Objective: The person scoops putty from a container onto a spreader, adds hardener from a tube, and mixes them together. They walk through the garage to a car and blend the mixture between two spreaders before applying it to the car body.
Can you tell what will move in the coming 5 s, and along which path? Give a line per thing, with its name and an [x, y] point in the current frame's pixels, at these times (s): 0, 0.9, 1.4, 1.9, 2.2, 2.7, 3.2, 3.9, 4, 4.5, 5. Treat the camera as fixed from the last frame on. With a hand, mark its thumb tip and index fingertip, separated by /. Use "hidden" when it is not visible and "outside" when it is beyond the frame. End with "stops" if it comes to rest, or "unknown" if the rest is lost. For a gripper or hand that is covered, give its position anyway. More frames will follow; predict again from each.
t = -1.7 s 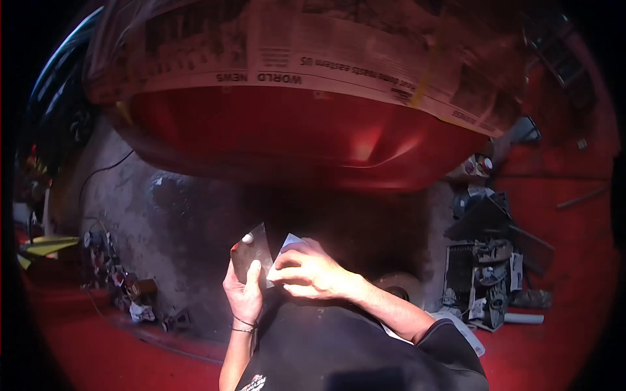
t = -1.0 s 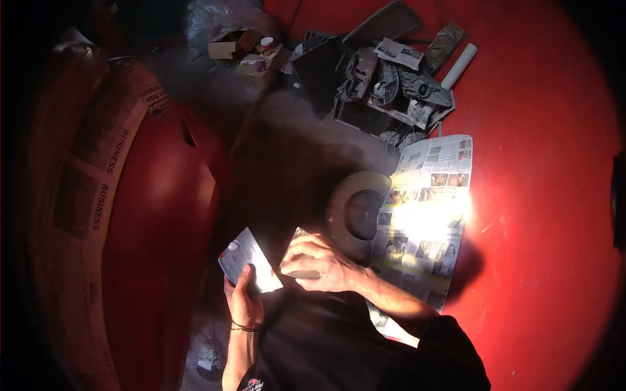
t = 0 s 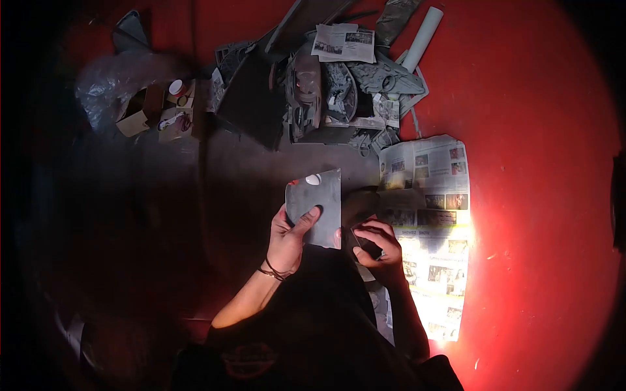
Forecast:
metal spreader with dabs of putty and hardener: [315, 207] [386, 85] [438, 156] [433, 169] [429, 178] [416, 201] [411, 264] [382, 330] [365, 339] [350, 336] [376, 320]
plain metal spreader: [360, 244] [366, 130] [414, 170] [400, 174] [389, 178] [372, 193] [374, 263] [352, 304] [341, 307] [333, 297] [349, 286]
small dark object with a white tip: hidden hidden hidden hidden hidden hidden hidden [473, 261] [463, 278] [462, 287] [468, 250]
left hand: [314, 209]/[314, 200] [387, 92]/[385, 87] outside unknown
right hand: [361, 250]/[362, 229] [377, 121]/[371, 122] [431, 166]/[424, 165] unknown

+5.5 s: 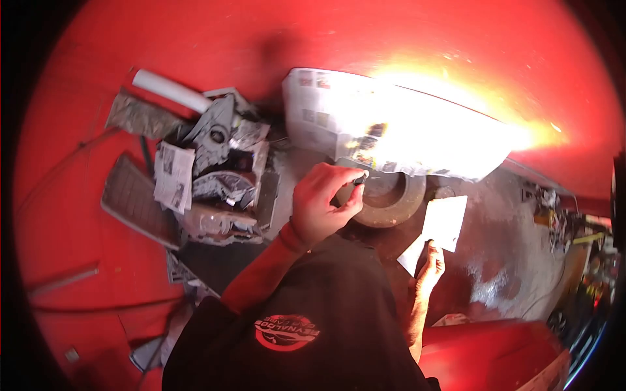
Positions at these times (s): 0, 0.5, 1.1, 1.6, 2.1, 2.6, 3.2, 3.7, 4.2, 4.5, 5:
metal spreader with dabs of putty and hardener: [445, 222] [418, 203] [343, 179] [342, 173] [345, 173] [346, 170] [341, 167] [344, 173] [338, 178] [368, 195] [434, 246]
plain metal spreader: [412, 256] [398, 246] [322, 217] [320, 208] [322, 208] [323, 205] [319, 201] [325, 210] [348, 230] [364, 245] [391, 271]
small dark object with a white tip: [360, 179] [118, 207] hidden hidden hidden hidden hidden hidden hidden hidden hidden
left hand: [355, 187]/[359, 173] [122, 219]/[118, 199] [240, 152]/[238, 155] [242, 152]/[239, 155] [239, 155]/[239, 159] [241, 152]/[240, 161] [241, 152]/[237, 163] [241, 156]/[240, 163] [112, 205]/[113, 196] [131, 292]/[128, 285] [183, 245]/[183, 237]
right hand: [433, 248]/[432, 242] [414, 235]/[413, 226] [337, 197]/[337, 197] [334, 190]/[333, 193] [336, 190]/[337, 193] [336, 187]/[337, 192] [331, 184]/[331, 188] [336, 190]/[338, 193] [343, 201]/[340, 203] [371, 221]/[367, 220] [415, 270]/[414, 266]

